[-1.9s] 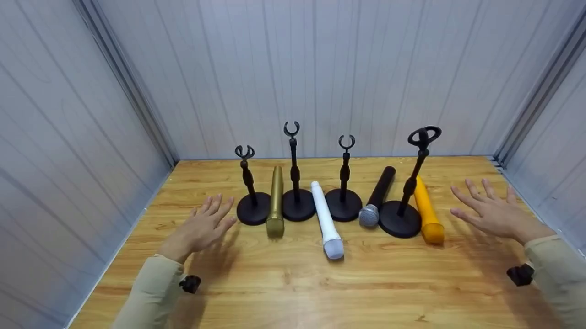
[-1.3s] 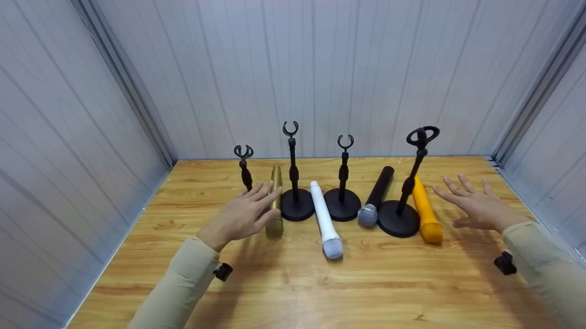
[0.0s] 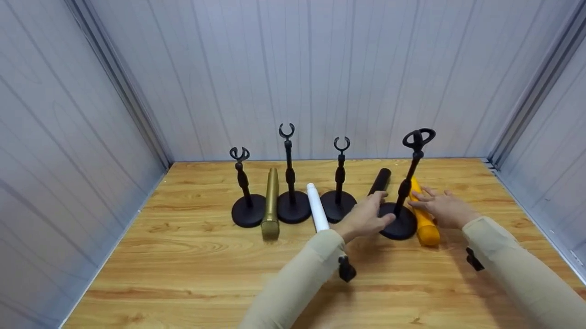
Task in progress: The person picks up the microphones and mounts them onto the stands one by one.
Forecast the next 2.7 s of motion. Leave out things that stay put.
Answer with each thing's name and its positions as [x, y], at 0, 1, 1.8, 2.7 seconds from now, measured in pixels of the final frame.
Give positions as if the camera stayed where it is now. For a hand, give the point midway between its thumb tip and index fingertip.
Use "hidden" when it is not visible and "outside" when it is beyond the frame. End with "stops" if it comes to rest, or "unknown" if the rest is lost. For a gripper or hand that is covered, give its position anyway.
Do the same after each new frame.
orange microphone: [422, 215] [427, 219] [429, 221] [432, 182]
black microphone stand with ring clip: [405, 187] [405, 188] [405, 194] [382, 218]
left hand: [388, 203] [398, 206] [407, 198] [385, 217]
right hand: [417, 209] [420, 212] [424, 217] [417, 182]

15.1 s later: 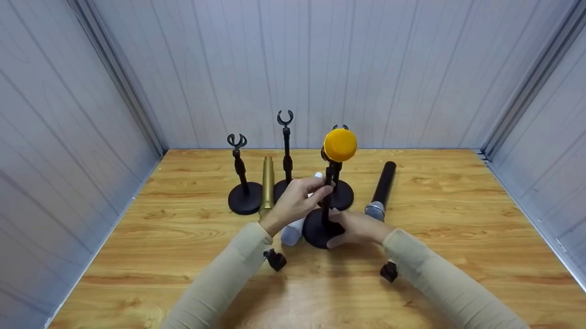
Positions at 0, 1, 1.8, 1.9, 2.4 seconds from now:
orange microphone: [339, 147] [343, 129] stops
left hand: [330, 190] [332, 176] stops
right hand: [321, 231] [323, 231] [322, 196] stops

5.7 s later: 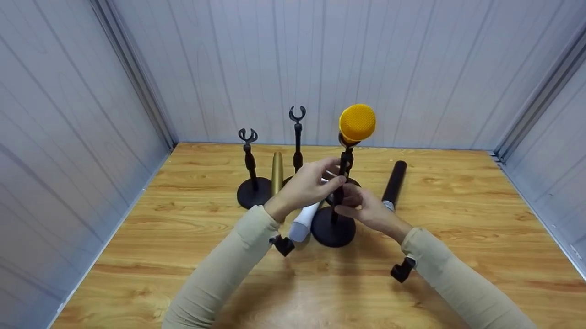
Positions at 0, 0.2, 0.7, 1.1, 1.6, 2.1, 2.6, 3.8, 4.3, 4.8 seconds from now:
orange microphone: [356, 124] [356, 125] [360, 129] [365, 132] [378, 138] [411, 146] [440, 148] [486, 117] [483, 108] [483, 103]
black microphone stand with ring clip: [341, 188] [341, 189] [342, 191] [342, 194] [352, 200] [374, 209] [394, 211] [436, 184] [435, 175] [434, 173]
left hand: [344, 171] [342, 177] [340, 195] [342, 198] [351, 204] [373, 209] [393, 211] [434, 180] [431, 173] [396, 181]
right hand: [330, 197] [330, 206] [329, 219] [329, 225] [339, 227] [357, 230] [375, 232] [414, 210] [414, 198] [418, 200]

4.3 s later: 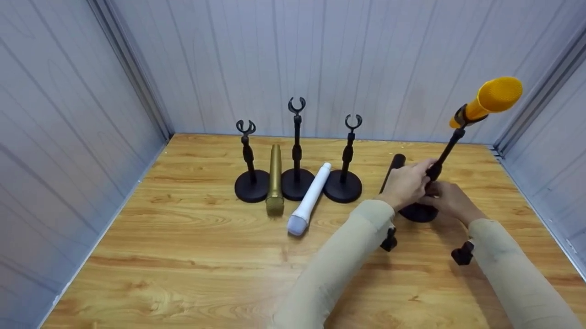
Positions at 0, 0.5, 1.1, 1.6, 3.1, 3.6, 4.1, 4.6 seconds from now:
white microphone: [310, 198] [310, 198] [310, 198] [310, 198] [318, 207] [342, 192] [396, 158] [402, 151]
left hand: [431, 167] [396, 175] [302, 165] [289, 159] [297, 184] [305, 181] [339, 154] [351, 149]
right hand: [413, 191] [417, 194] [385, 197] [350, 198] [311, 213] [331, 189] [374, 153] [377, 148]

